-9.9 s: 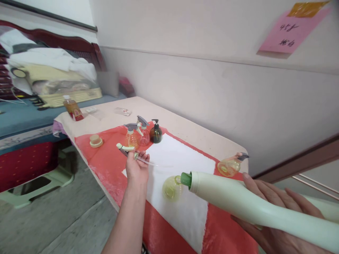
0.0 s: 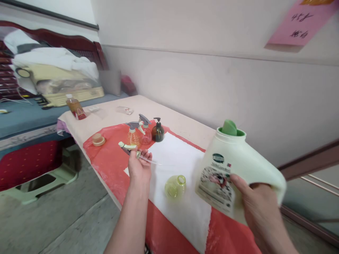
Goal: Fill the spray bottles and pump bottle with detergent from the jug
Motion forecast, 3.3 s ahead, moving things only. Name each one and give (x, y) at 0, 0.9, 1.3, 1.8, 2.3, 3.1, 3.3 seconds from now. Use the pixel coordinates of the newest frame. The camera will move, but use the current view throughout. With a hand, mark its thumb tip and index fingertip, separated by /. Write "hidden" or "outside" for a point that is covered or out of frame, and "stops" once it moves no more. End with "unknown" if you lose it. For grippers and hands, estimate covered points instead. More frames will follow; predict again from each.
pale green detergent jug: (236, 175) (200, 148) stops
yellow translucent spray bottle: (175, 186) (176, 188) (188, 191) (203, 189) (208, 196) (198, 188) (196, 192)
grey and green spray head with tube: (131, 150) (142, 147) (153, 152) (168, 160) (168, 161) (161, 157) (165, 155)
left hand: (138, 146)/(139, 151) (153, 143)/(154, 149) (163, 147)/(163, 152) (189, 157)/(189, 162) (194, 161)/(192, 168) (183, 158)/(182, 164) (185, 161)/(184, 164)
right hand: (230, 172)/(235, 169) (172, 204)/(184, 179) (186, 202)/(192, 180) (197, 198)/(212, 181) (213, 195)/(203, 185) (205, 202)/(202, 181) (213, 191)/(193, 188)

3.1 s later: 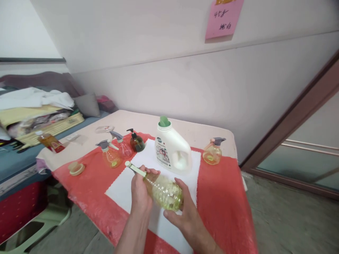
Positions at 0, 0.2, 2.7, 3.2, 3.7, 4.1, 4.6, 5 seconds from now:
yellow translucent spray bottle: (165, 192) (165, 197) (229, 165) stops
grey and green spray head with tube: (136, 169) (140, 166) (246, 150) stops
yellow translucent spray bottle: (112, 157) (112, 157) (112, 157) (106, 155) (154, 180) (161, 188) (163, 213) (160, 204)
grey and green spray head with tube: (105, 145) (105, 145) (105, 145) (104, 145) (147, 158) (158, 175) (146, 170) (142, 176)
left hand: (146, 166)/(148, 172) (149, 168)/(149, 172) (121, 162)/(121, 163) (112, 141)/(112, 144) (138, 165)/(142, 171) (143, 172)/(145, 182) (152, 178)/(160, 174) (154, 172)/(158, 181)
right hand: (169, 205)/(174, 182) (179, 190)/(168, 192) (199, 175)/(202, 173) (197, 176)/(197, 175) (170, 209)/(174, 174) (167, 214)/(171, 176) (175, 234)/(156, 205) (162, 220)/(162, 193)

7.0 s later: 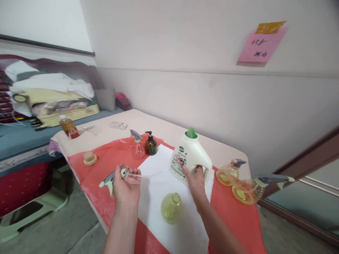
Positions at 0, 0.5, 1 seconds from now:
pale green detergent jug: (190, 159) (219, 191) (259, 236)
right hand: (186, 166)/(196, 159) (205, 188)/(222, 168) (242, 237)/(253, 206)

